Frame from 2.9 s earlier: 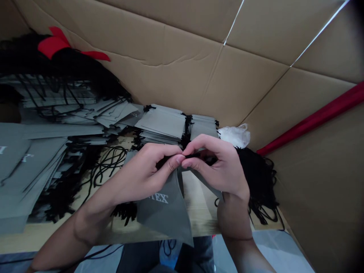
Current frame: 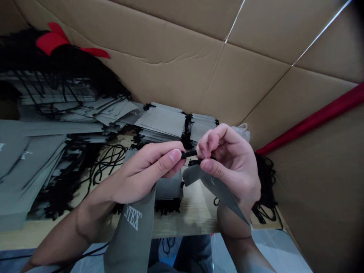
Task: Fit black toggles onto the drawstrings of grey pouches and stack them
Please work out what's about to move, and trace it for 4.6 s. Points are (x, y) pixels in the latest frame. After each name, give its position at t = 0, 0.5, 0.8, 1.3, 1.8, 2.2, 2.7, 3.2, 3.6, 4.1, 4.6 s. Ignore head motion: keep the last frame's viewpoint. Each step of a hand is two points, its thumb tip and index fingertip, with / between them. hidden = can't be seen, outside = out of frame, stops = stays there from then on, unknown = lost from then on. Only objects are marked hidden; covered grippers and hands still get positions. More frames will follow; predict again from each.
grey drawstring pouch: (132, 231) (138, 230) (139, 230) (151, 225) (182, 199) (184, 208) (175, 225) (175, 224) (190, 225) (198, 205) (165, 225)
grey drawstring pouch: (219, 191) (222, 194) (223, 193) (214, 169) hidden hidden hidden hidden (210, 200) (214, 197) (218, 194)
left hand: (187, 151)/(169, 175) (191, 162)/(164, 178) (188, 156)/(164, 175) (185, 149)/(179, 167) (185, 152)/(184, 162) (179, 157)/(185, 157) (175, 165)/(184, 166) (174, 165)/(178, 167) (178, 164)/(176, 164) (191, 158)/(186, 168) (186, 172)/(166, 190)
right hand: (196, 170)/(213, 152) (195, 176)/(213, 153) (196, 176)/(214, 153) (190, 158)/(194, 159) (191, 154)/(191, 153) (193, 156)/(190, 153) (186, 162)/(185, 162) (186, 162)/(183, 162) (184, 163)/(184, 161) (195, 148)/(197, 147) (180, 181)/(188, 171)

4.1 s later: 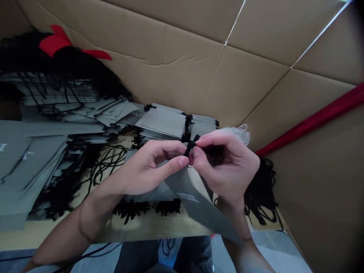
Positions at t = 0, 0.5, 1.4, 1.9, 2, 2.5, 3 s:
grey drawstring pouch: (199, 205) (167, 225) (150, 234) (137, 245) (138, 248) (130, 235) (133, 233)
grey drawstring pouch: (215, 197) (219, 194) (208, 198) (206, 207) (205, 210) (211, 192) (210, 188)
left hand: (192, 159)/(187, 168) (187, 172)/(168, 190) (187, 172)/(177, 188) (197, 182)/(164, 201) (197, 189)/(166, 208) (179, 158)/(169, 182) (183, 156)/(168, 182)
right hand: (196, 149)/(198, 147) (181, 181)/(189, 171) (182, 187)/(189, 171) (199, 183)/(198, 170) (203, 181)/(199, 169) (186, 168)/(190, 144) (186, 160)/(190, 157)

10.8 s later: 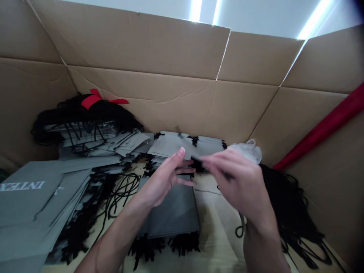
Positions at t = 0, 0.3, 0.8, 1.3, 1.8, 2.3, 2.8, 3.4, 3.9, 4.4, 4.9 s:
grey drawstring pouch: (188, 152) (184, 170) (188, 172) (190, 224) (203, 233) (205, 212) (197, 206) (189, 212) (196, 217) (210, 219) (202, 200)
grey drawstring pouch: (239, 196) (239, 200) (236, 213) hidden hidden hidden hidden hidden hidden hidden (236, 226)
left hand: (188, 149)/(193, 159) (181, 160)/(172, 147) (169, 158)/(154, 126) (186, 174)/(198, 162) (193, 176)/(197, 171) (192, 175)/(194, 167) (192, 176)/(198, 176) (187, 182)/(191, 185) (189, 183)/(196, 189) (197, 184)/(199, 175) (195, 177)/(204, 175)
right hand: (209, 161)/(202, 163) (190, 207)/(188, 191) (214, 159)/(208, 155) (197, 171)/(198, 163) (199, 170)/(198, 169) (203, 167)/(206, 165) (202, 174)/(201, 174) (199, 182)/(196, 183) (204, 182)/(201, 186) (206, 178)/(206, 179) (202, 171)/(204, 172)

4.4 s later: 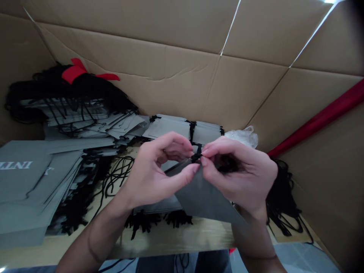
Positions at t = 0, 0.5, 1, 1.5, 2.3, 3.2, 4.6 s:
grey drawstring pouch: (205, 199) (198, 181) (195, 183) (196, 187) (173, 241) (195, 200) (173, 223)
grey drawstring pouch: hidden (228, 204) (227, 199) (230, 201) (245, 215) (231, 206) (216, 191)
left hand: (194, 165)/(196, 157) (191, 159)/(202, 156) (193, 161)/(200, 159) (194, 163)/(198, 159) (189, 196)/(204, 220) (190, 160)/(194, 164) (196, 164)/(196, 168)
right hand: (203, 160)/(203, 161) (200, 153)/(201, 154) (204, 152)/(201, 153) (197, 160)/(202, 158) (206, 220)/(211, 195) (189, 171)/(195, 163) (202, 153)/(207, 154)

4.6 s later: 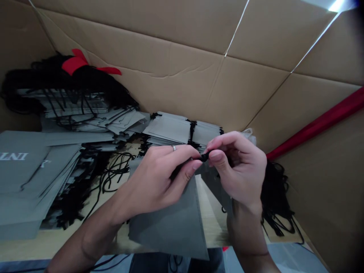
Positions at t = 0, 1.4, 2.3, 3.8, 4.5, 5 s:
grey drawstring pouch: (173, 220) (186, 217) (185, 207) (189, 197) (186, 198) (186, 197)
grey drawstring pouch: (217, 190) (222, 196) (227, 193) (231, 193) (233, 188) (232, 187)
left hand: (198, 163)/(198, 167) (191, 169)/(196, 187) (195, 160)/(196, 170) (195, 159)/(198, 160) (195, 159)/(198, 153) (195, 162)/(200, 156)
right hand: (206, 153)/(210, 153) (195, 179)/(205, 169) (201, 160)/(208, 157) (202, 154)/(207, 151) (213, 166)/(231, 151) (207, 167)/(229, 148)

